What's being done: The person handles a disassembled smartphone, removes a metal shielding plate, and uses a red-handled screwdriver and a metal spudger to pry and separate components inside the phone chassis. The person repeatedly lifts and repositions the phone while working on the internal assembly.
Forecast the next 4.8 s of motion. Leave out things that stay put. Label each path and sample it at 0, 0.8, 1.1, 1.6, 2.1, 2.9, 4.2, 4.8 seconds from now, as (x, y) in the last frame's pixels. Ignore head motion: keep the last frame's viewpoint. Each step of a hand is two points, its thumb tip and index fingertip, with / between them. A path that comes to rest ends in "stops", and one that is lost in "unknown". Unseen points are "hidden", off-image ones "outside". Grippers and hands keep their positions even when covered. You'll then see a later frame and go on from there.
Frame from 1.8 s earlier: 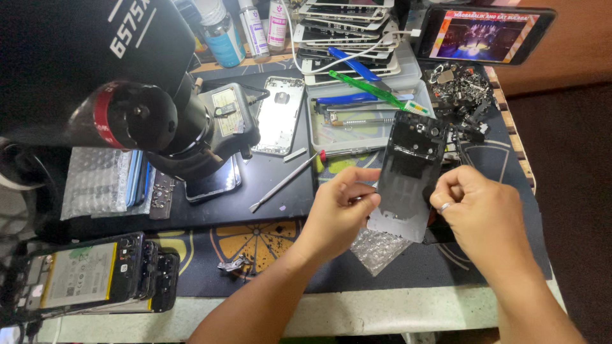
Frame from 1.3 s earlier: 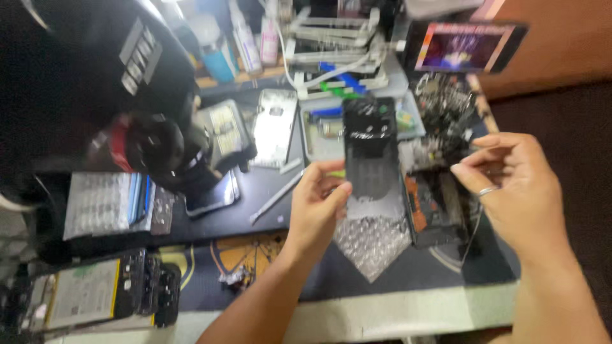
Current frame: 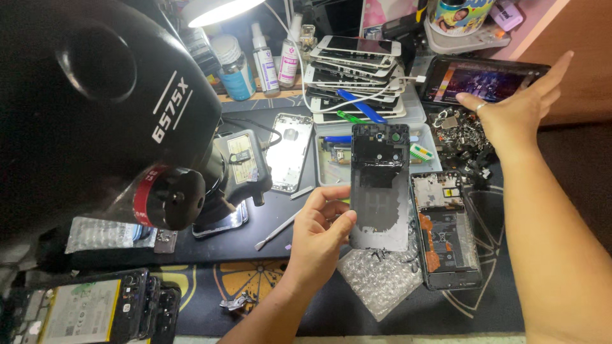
black phone back cover: (381, 187) (380, 187) (380, 186) (379, 187) (379, 179) (381, 186) (396, 194) (395, 194)
left hand: (354, 215)/(351, 193) (354, 216)/(352, 194) (353, 216)/(350, 193) (352, 215)/(350, 193) (350, 213)/(347, 189) (355, 221)/(348, 197) (368, 230)/(367, 206) (366, 228)/(365, 204)
right hand: (464, 104)/(574, 59) (454, 102)/(569, 47) (453, 99)/(565, 46) (462, 104)/(564, 49) unknown

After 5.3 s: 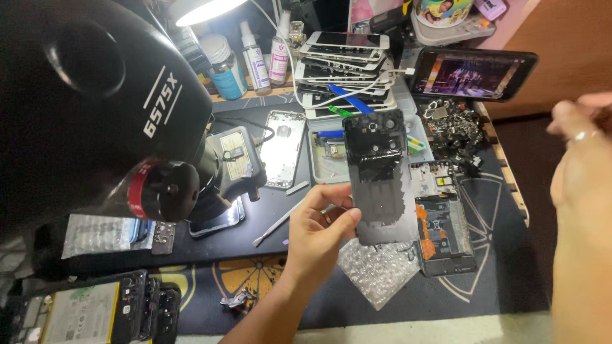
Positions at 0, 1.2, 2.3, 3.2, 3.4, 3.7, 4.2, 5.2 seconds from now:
black phone back cover: (380, 177) (398, 187) (393, 191) (395, 189) (397, 194) (399, 201) (401, 203) (416, 223)
left hand: (357, 213)/(353, 191) (365, 217)/(367, 213) (360, 214)/(359, 212) (363, 214)/(363, 208) (364, 216)/(364, 211) (365, 219)/(367, 216) (368, 223)/(370, 219) (380, 239)/(380, 238)
right hand: (558, 112)/(575, 107) (424, 216)/(406, 204) (415, 236)/(408, 206) (425, 220)/(419, 207) (424, 223)/(424, 215) (428, 222)/(424, 217) (430, 219)/(427, 207) (446, 207)/(448, 186)

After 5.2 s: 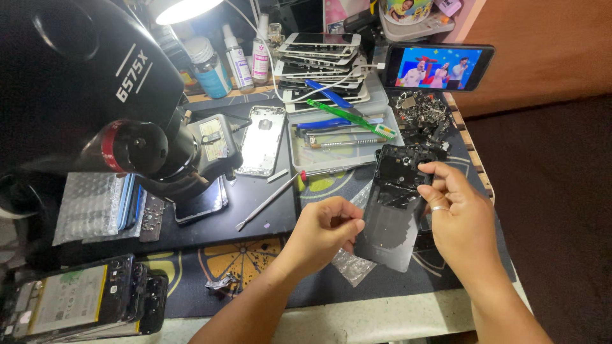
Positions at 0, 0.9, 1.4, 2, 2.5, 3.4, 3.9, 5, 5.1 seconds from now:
black phone back cover: (394, 206) (365, 216) (347, 232) (348, 234) (353, 216) (406, 204) (296, 143) stops
open phone chassis with battery: (416, 182) (416, 182) (416, 182) (416, 182) (416, 182) (416, 182) (406, 201) (405, 188) (403, 188)
left hand: (362, 223)/(362, 222) (354, 217)/(352, 205) (348, 225)/(342, 199) (347, 224)/(344, 200) (344, 208)/(336, 188) (364, 233)/(369, 198) (312, 191)/(294, 152) (344, 206)/(356, 190) (345, 208)/(356, 192)
right hand: (421, 189)/(421, 170) (372, 214)/(379, 205) (376, 211)/(380, 209) (383, 205)/(382, 209) (365, 232)/(358, 213) (427, 194)/(475, 159) (406, 212)/(445, 184) (416, 203)/(422, 176) (416, 203)/(423, 176)

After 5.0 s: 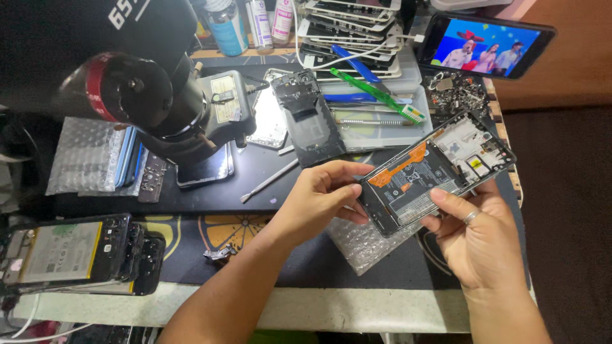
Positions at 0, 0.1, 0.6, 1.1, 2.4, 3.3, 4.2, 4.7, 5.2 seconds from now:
open phone chassis with battery: (436, 174) (434, 174) (431, 167) (460, 183) (471, 190) (435, 158) stops
left hand: (360, 187)/(374, 171) (360, 189)/(374, 173) (363, 196)/(376, 173) (424, 265)/(437, 246) (418, 253)/(432, 242) (379, 195)/(375, 160) (380, 194)/(375, 159) (381, 196)/(377, 160) (376, 195)/(377, 158)
right hand: (440, 192)/(451, 162) (440, 191)/(452, 162) (444, 186)/(459, 163) (486, 171)/(421, 141) (502, 178)/(425, 139) (453, 165)/(451, 156) (480, 168)/(450, 151) (466, 173)/(460, 150) (462, 163)/(460, 152)

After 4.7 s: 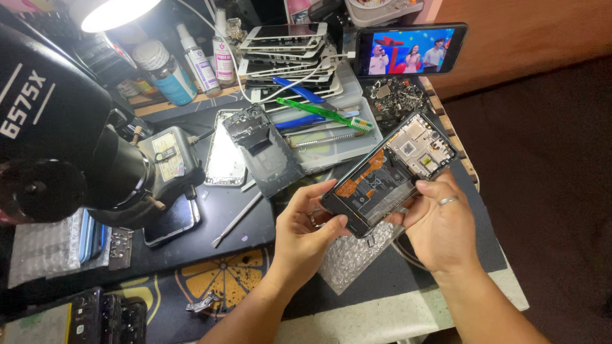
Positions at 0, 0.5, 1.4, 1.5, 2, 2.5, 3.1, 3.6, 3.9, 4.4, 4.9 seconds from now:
open phone chassis with battery: (389, 173) (389, 176) (389, 178) (389, 177) (395, 178) (387, 179) (374, 226) (366, 218) (365, 220) (363, 221) (354, 221)
left hand: (346, 219)/(337, 184) (341, 219)/(336, 182) (341, 222)/(337, 184) (340, 221)/(337, 184) (345, 224)/(343, 187) (326, 215)/(328, 179) (326, 229)/(318, 205) (329, 278)/(324, 238) (327, 279)/(323, 239) (319, 278)/(319, 242) (233, 229)/(225, 233)
right hand: (420, 182)/(411, 160) (415, 173)/(412, 162) (426, 171)/(413, 163) (424, 171)/(413, 164) (418, 168)/(415, 160) (409, 202)/(415, 162) (363, 264)/(351, 216) (362, 253)/(350, 213) (364, 255)/(351, 215) (364, 255)/(349, 215) (357, 249)/(353, 213)

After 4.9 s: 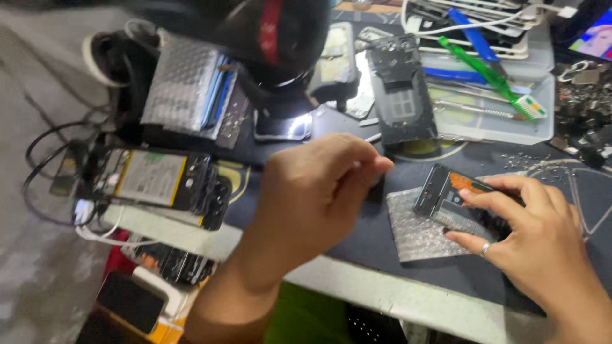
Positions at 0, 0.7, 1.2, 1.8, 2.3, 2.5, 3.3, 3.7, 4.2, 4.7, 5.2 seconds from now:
open phone chassis with battery: (469, 210) (490, 236) (488, 231) (516, 242) (525, 243) (516, 244) (516, 215) stops
red-capped screwdriver: (445, 139) (445, 139) (445, 139) (445, 139) (436, 146) (432, 149) (469, 193) (450, 184) (453, 205) (446, 197) (446, 195)
metal spudger: (373, 139) (321, 169) (358, 152) (407, 148) (477, 126) (463, 115) stops
left hand: (377, 169)/(366, 169) (394, 153)/(396, 144) (335, 130)/(335, 121) (384, 152)/(381, 157) (437, 142)/(435, 139) (416, 156)/(413, 152) (440, 195)/(444, 186) (446, 176)/(442, 153) (452, 206)/(488, 211) (450, 209)/(480, 198) (448, 203)/(480, 196)
right hand: (457, 240)/(473, 202) (448, 245)/(465, 203) (448, 246)/(464, 204) (453, 251)/(471, 204) (459, 255)/(471, 204) (459, 255)/(470, 207) (506, 207)/(531, 196) (479, 215)/(487, 202) (493, 170)/(496, 162) outside (591, 168)/(609, 148)

